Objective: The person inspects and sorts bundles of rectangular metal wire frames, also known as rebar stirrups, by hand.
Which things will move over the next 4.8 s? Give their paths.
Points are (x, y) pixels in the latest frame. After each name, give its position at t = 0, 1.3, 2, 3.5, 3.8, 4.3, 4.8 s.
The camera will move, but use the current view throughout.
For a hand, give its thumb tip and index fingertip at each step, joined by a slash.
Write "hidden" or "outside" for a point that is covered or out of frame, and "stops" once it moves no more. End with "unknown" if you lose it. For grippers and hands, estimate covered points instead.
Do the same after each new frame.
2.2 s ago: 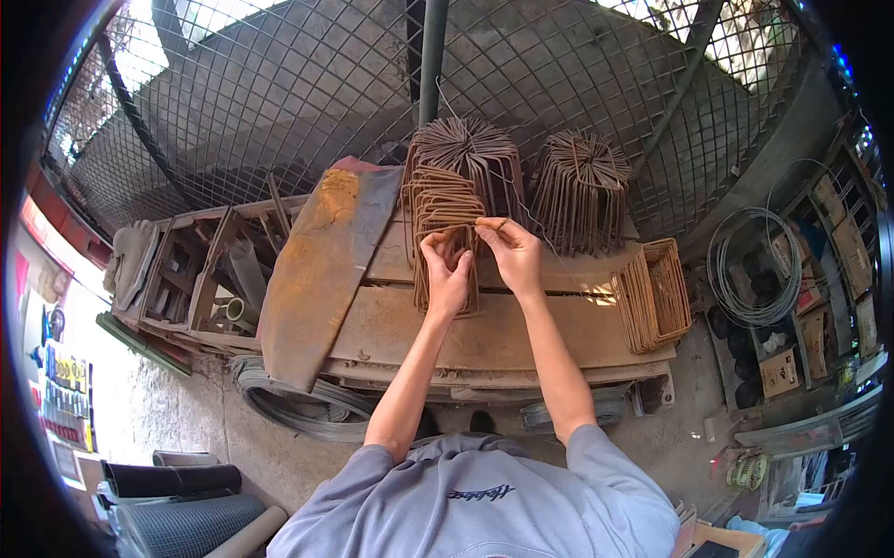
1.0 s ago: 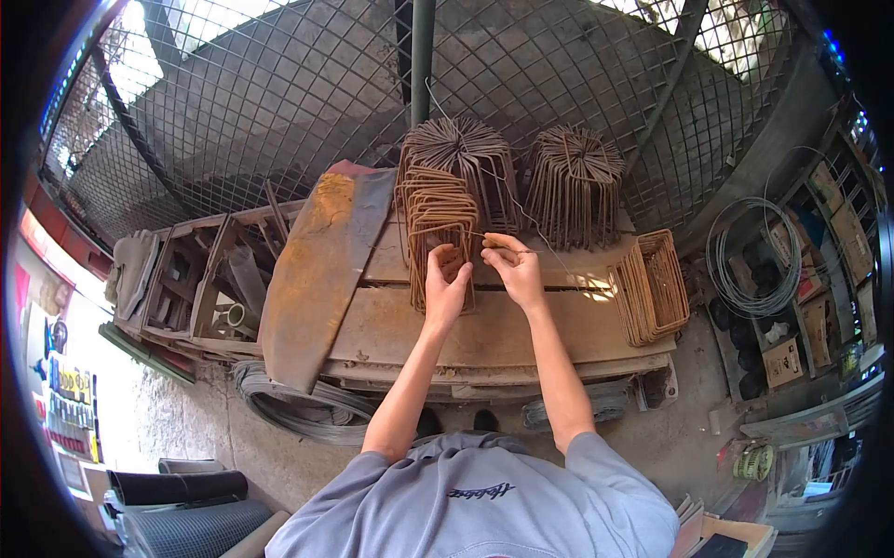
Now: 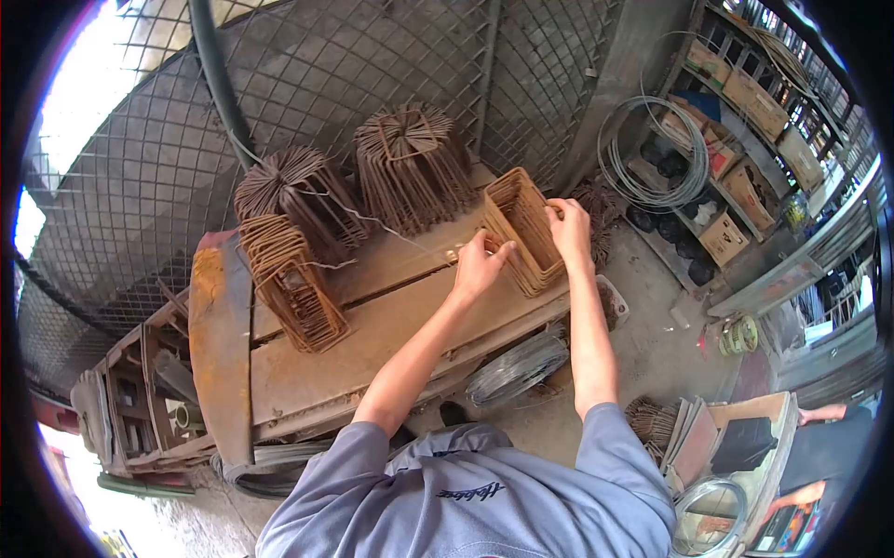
rusty rectangular rebar stirrup: (528, 223) (399, 269) (304, 313) hidden hidden hidden hidden
rusty rectangular rebar stirrup: hidden hidden hidden hidden (531, 226) (531, 225) (497, 234)
left hand: (510, 246)/(498, 245) (393, 303)/(380, 288) (293, 341)/(285, 332) (382, 309)/(366, 299) (511, 245)/(497, 236) (521, 236)/(506, 233) (485, 260)/(468, 243)
right hand: (548, 208)/(551, 202) (418, 255)/(416, 247) (330, 301)/(333, 293) (470, 227)/(470, 213) (550, 217)/(553, 206) (555, 215)/(556, 209) (520, 231)/(519, 221)

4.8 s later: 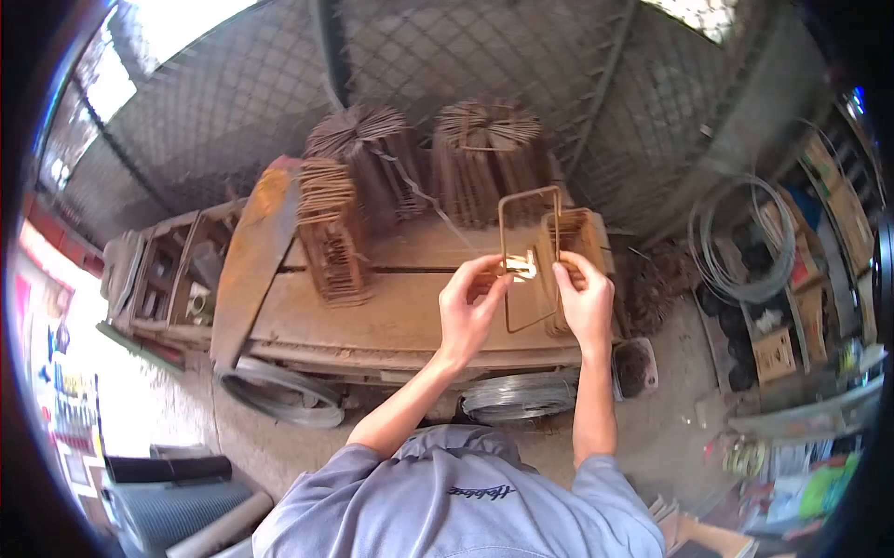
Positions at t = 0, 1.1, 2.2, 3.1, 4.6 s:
rusty rectangular rebar stirrup: (531, 259) (329, 266) hidden hidden hidden
rusty rectangular rebar stirrup: hidden hidden (573, 266) (543, 246) (331, 267)
left hand: (505, 280)/(496, 257) (306, 277)/(302, 264) (546, 284)/(535, 279) (517, 272)/(511, 255) (309, 286)/(307, 276)
right hand: (557, 265)/(561, 254) (353, 275)/(359, 268) (601, 276)/(611, 266) (570, 259)/(575, 253) (353, 280)/(362, 272)

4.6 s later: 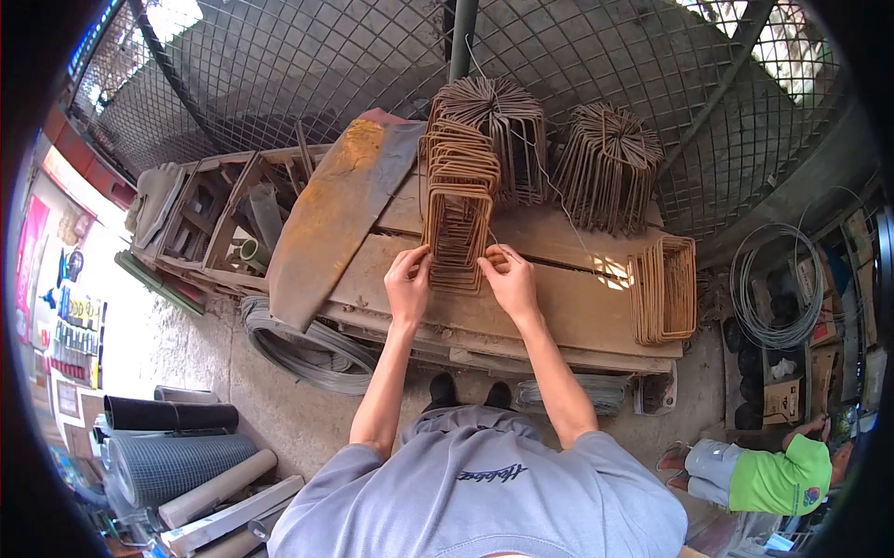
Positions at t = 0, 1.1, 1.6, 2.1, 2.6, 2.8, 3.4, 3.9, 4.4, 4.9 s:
rusty rectangular rebar stirrup: hidden hidden (683, 290) (679, 289) (684, 285) (684, 280) (595, 274) (510, 268) (460, 247) (457, 243)
left hand: (428, 257)/(426, 245) (541, 301)/(541, 294) (668, 293)/(654, 288) (666, 288)/(655, 284) (669, 283)/(659, 278) (667, 279)/(659, 274) (575, 299)/(566, 287) (488, 293)/(481, 279) (433, 266)/(428, 255) (431, 253)/(426, 242)
right hand: (481, 259)/(488, 252) (619, 260)/(624, 252) (700, 293)/(705, 288) (696, 291)/(698, 286) (699, 288)/(702, 283) (699, 286)/(702, 280) (615, 279)/(618, 271) (531, 271)/(535, 262) (485, 262)/(489, 253) (484, 260)/(489, 251)

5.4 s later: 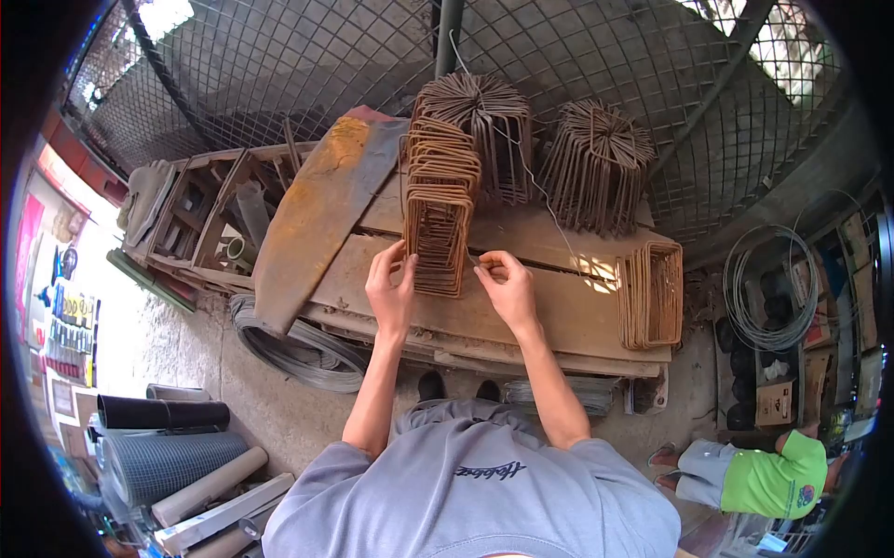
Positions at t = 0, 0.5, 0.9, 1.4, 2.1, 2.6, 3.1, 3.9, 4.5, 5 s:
rusty rectangular rebar stirrup: hidden hidden (668, 295) (665, 295) (680, 285) (557, 280) (456, 271) (437, 250) (433, 247) hidden
thin bent tie wire: (472, 257) (472, 257) (472, 257) (472, 257) (472, 257) (472, 257) (472, 257) (471, 246) (470, 236) (484, 227)
left hand: (412, 256)/(404, 241) (568, 258)/(569, 245) (660, 296)/(642, 282) (651, 291)/(639, 281) (665, 286)/(659, 270) (535, 307)/(532, 288) (430, 289)/(425, 275) (406, 259)/(402, 247) (431, 259)/(425, 246) (447, 264)/(443, 248)
right hand: (479, 268)/(484, 258) (624, 281)/(628, 274) (686, 298)/(693, 292) (684, 298)/(686, 294) (696, 294)/(698, 286) (574, 282)/(576, 273) (481, 275)/(483, 265) (463, 265)/(467, 251) (467, 239)/(471, 231) (495, 237)/(499, 225)

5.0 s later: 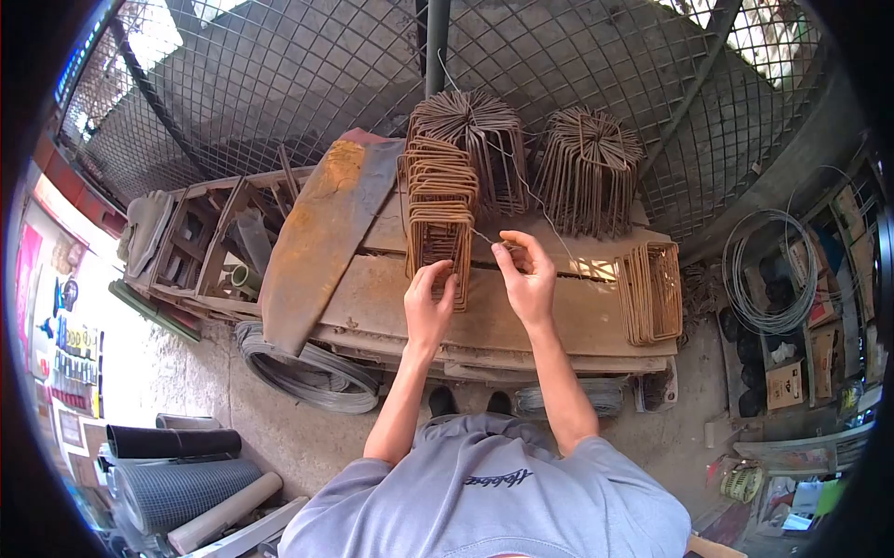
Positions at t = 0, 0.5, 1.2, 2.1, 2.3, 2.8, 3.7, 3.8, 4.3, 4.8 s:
rusty rectangular rebar stirrup: hidden hidden (663, 290) (664, 291) (665, 288) (666, 286) (593, 282) (560, 287) (467, 282) (444, 272)
left hand: (453, 277)/(447, 262) (469, 283)/(465, 267) (615, 317)/(607, 310) (656, 296)/(642, 292) (655, 295)/(641, 291) (652, 293)/(638, 280) (567, 298)/(558, 264) (539, 308)/(526, 275) (452, 307)/(431, 280) (423, 291)/(408, 264)
right hand: (497, 247)/(500, 236) (500, 262)/(505, 246) (677, 293)/(684, 286) (679, 292)/(683, 286) (681, 291)/(685, 284) (685, 289)/(688, 282) (611, 291)/(617, 279) (583, 293)/(587, 281) (496, 285)/(499, 273) (470, 284)/(475, 272)

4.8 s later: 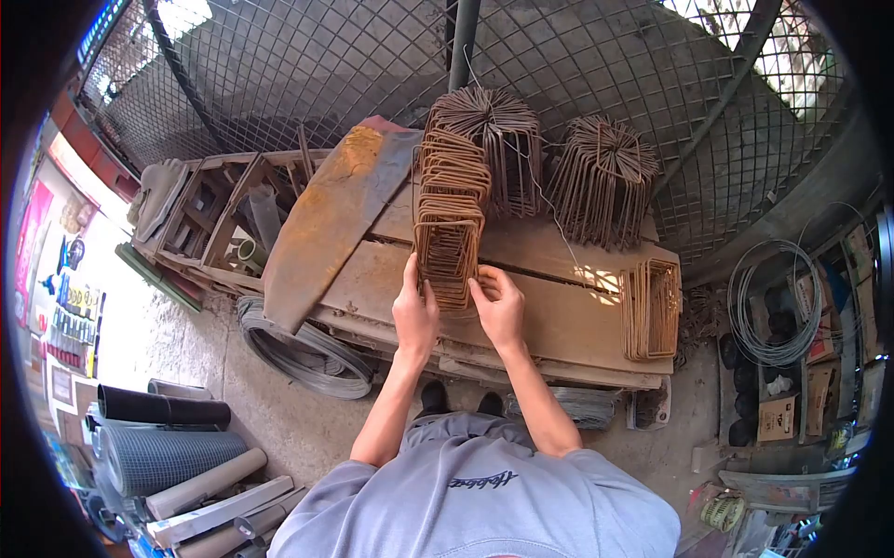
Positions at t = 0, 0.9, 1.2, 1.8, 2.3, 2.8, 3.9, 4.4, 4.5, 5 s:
thin bent tie wire: hidden hidden hidden (484, 231) (485, 239) (476, 243) (448, 220) (410, 167) (401, 152) (384, 123)
left hand: (425, 282)/(413, 254) (422, 272)/(416, 248) (425, 262)/(415, 234) (425, 222)/(428, 206) (436, 231)/(430, 203) (463, 246)/(469, 227) (442, 227)/(446, 213) (412, 164)/(419, 154) (402, 144)/(410, 134) (353, 43)/(356, 34)
right hand: (472, 280)/(479, 268) (471, 261)/(478, 258) (481, 236)/(488, 228) (483, 231)/(489, 224) (482, 244)/(488, 231) (485, 255)/(486, 242) (532, 86)/(518, 77) (481, 57)/(469, 59) (471, 67)/(461, 72) (472, 97)/(464, 101)

